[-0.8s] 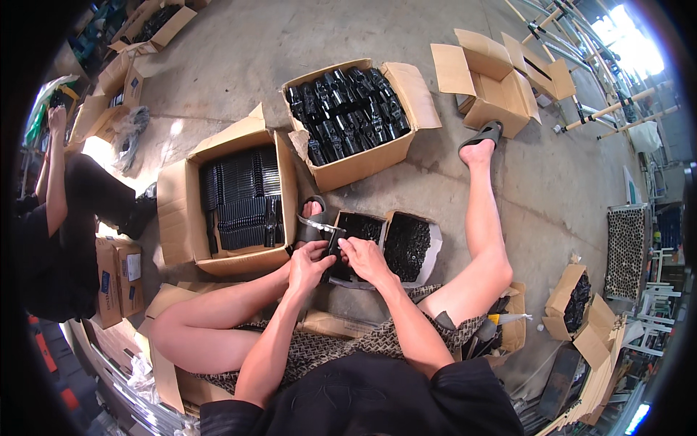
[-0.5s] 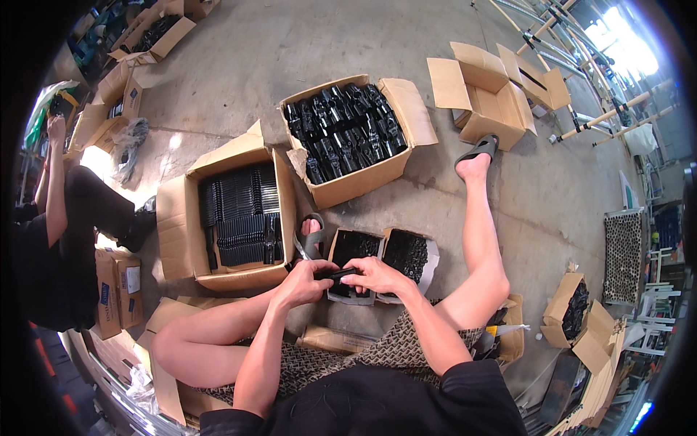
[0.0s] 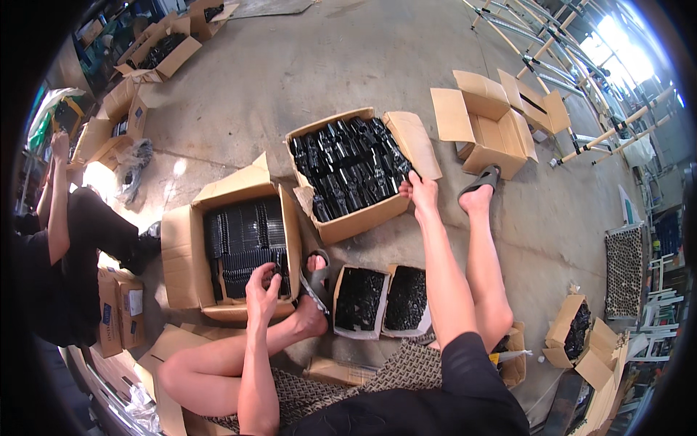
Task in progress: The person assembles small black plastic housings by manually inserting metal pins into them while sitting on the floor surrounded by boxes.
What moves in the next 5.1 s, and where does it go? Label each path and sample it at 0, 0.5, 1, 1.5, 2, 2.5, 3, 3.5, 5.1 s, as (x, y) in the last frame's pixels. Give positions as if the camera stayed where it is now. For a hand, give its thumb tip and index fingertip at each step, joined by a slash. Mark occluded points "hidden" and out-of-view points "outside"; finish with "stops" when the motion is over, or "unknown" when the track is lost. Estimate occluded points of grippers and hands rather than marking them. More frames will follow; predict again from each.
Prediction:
assembled black plastic housing: (407, 177) (387, 179) hidden hidden hidden hidden hidden hidden hidden
black plastic housing half: (281, 270) (281, 270) (281, 270) (281, 270) (285, 276) (249, 272) (217, 267) hidden (305, 279)
black plastic housing half: (216, 281) (216, 281) (216, 281) (216, 281) (216, 281) hidden hidden hidden (322, 304)
left hand: (278, 277)/(272, 265) (292, 275)/(288, 264) (358, 191)/(359, 182) (274, 275)/(268, 274) (287, 273)/(277, 272) (215, 273)/(213, 274) (210, 274)/(208, 275) (214, 272)/(214, 273) (300, 284)/(312, 282)
right hand: (410, 171)/(404, 177) (388, 179)/(387, 176) (401, 255)/(399, 251) (403, 278)/(402, 276) (398, 288)/(400, 282) (395, 293)/(398, 286) (390, 286)/(391, 281) (348, 284)/(349, 282) (314, 311)/(321, 293)

